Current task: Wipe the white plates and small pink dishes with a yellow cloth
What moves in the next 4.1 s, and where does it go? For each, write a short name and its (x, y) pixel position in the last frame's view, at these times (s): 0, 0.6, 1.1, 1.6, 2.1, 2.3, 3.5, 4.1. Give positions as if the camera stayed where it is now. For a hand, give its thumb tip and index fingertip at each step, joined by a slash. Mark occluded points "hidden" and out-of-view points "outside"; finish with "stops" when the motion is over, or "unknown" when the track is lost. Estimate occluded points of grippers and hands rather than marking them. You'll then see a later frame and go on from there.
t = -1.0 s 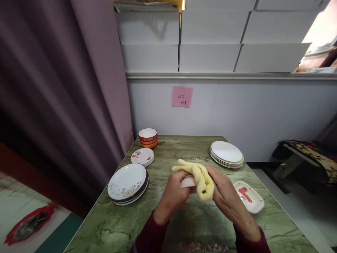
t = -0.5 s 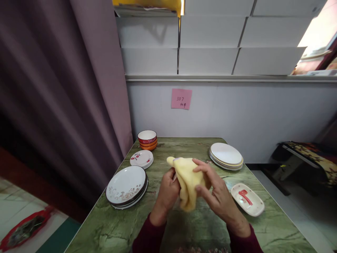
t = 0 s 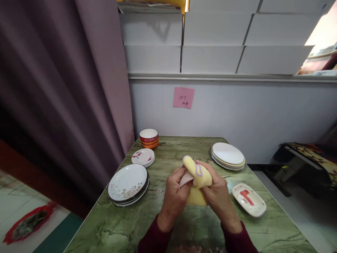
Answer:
yellow cloth: (198, 179) (200, 176) (193, 182) (205, 174) (203, 178) (216, 168) (216, 168) (207, 176)
small pink dish with cartoon figure: (186, 181) (188, 168) (178, 177) (191, 171) (186, 178) (197, 168) (199, 167) (190, 175)
left hand: (193, 179)/(196, 173) (186, 169)/(186, 164) (189, 178)/(189, 180) (192, 173)/(189, 176) (191, 177)/(193, 181) (193, 173)/(198, 179) (197, 174)/(203, 177) (191, 178)/(195, 181)
right hand: (196, 179)/(196, 164) (196, 173)/(196, 166) (205, 181)/(200, 168) (202, 173)/(205, 165) (205, 179)/(209, 165) (205, 169)/(208, 169) (205, 169)/(206, 170) (211, 178)/(209, 165)

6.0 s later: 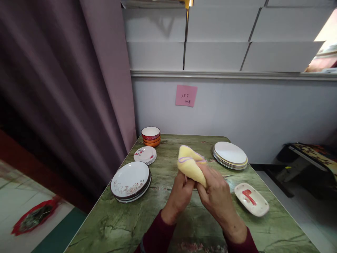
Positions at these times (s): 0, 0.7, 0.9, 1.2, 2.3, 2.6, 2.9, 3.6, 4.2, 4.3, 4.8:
yellow cloth: (191, 165) (239, 169) (214, 175) (218, 168) (204, 166) (212, 180) (209, 180) (202, 176) (208, 170) (210, 171) (199, 176)
small pink dish with cartoon figure: (191, 169) (197, 176) (196, 183) (195, 184) (188, 176) (197, 187) (195, 185) (191, 177) (196, 168) (194, 171) (181, 176)
left hand: (197, 178)/(198, 162) (191, 178)/(199, 168) (193, 182)/(204, 182) (190, 181)/(201, 177) (188, 177)/(192, 179) (194, 179)/(197, 183) (193, 174)/(196, 183) (195, 175)/(200, 176) (188, 171)/(190, 166) (190, 176)/(189, 173) (174, 181)/(177, 197)
right hand: (202, 181)/(194, 165) (241, 175)/(242, 161) (221, 179)/(215, 161) (224, 167)/(225, 157) (202, 179)/(207, 160) (214, 168)/(207, 163) (216, 165)/(206, 160) (195, 177)/(197, 166) (201, 172)/(199, 166) (203, 176)/(207, 165) (190, 180)/(199, 164)

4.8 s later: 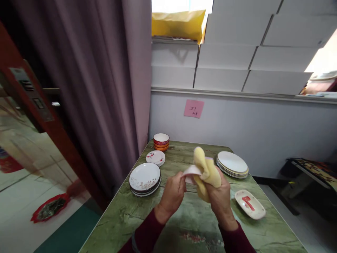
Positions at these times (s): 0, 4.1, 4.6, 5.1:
small pink dish with cartoon figure: (192, 173) (157, 154) stops
small cream dish with red pattern: (250, 204) (256, 196) (222, 174) (183, 174)
left hand: (187, 176)/(188, 188) (245, 195)/(240, 195) (212, 177)/(213, 174) (169, 170)/(178, 169)

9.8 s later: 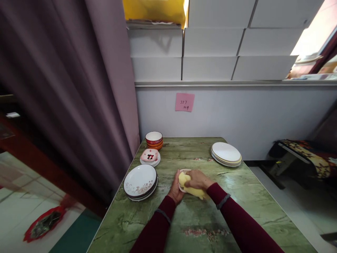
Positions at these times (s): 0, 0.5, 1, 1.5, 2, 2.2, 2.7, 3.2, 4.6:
yellow cloth: (191, 186) (205, 170) (184, 171) (191, 178) (195, 182) (183, 175) (184, 185) (188, 167) (190, 186)
small cream dish with red pattern: (184, 176) (186, 178) (186, 183) (183, 179) (184, 177) (177, 178) (186, 174) (185, 181) (185, 173)
right hand: (182, 181)/(185, 179) (206, 163)/(199, 160) (186, 173)/(183, 168) (191, 176)/(194, 175) (193, 180)/(198, 175) (187, 176)/(189, 167) (188, 187)/(181, 182) (192, 174)/(187, 167) (189, 180)/(188, 178)

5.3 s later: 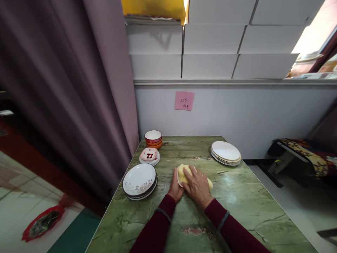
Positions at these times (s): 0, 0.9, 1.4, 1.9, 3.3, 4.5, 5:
yellow cloth: (186, 175) (196, 181) (186, 176) (198, 181) (198, 194) (200, 190) (196, 185)
small cream dish with red pattern: (180, 181) (180, 180) (188, 190) (187, 170) (192, 185) (195, 178) (189, 183)
left hand: (177, 168)/(186, 167) (178, 169)/(187, 169) (185, 174)/(193, 175) (192, 176)/(191, 174) (187, 193)/(194, 192) (187, 186)/(199, 183) (187, 187)/(192, 186)
right hand: (184, 183)/(184, 170) (202, 169)/(193, 171) (192, 184)/(186, 174) (197, 170)/(195, 170) (200, 192)/(197, 180) (201, 186)/(200, 171) (200, 189)/(197, 175)

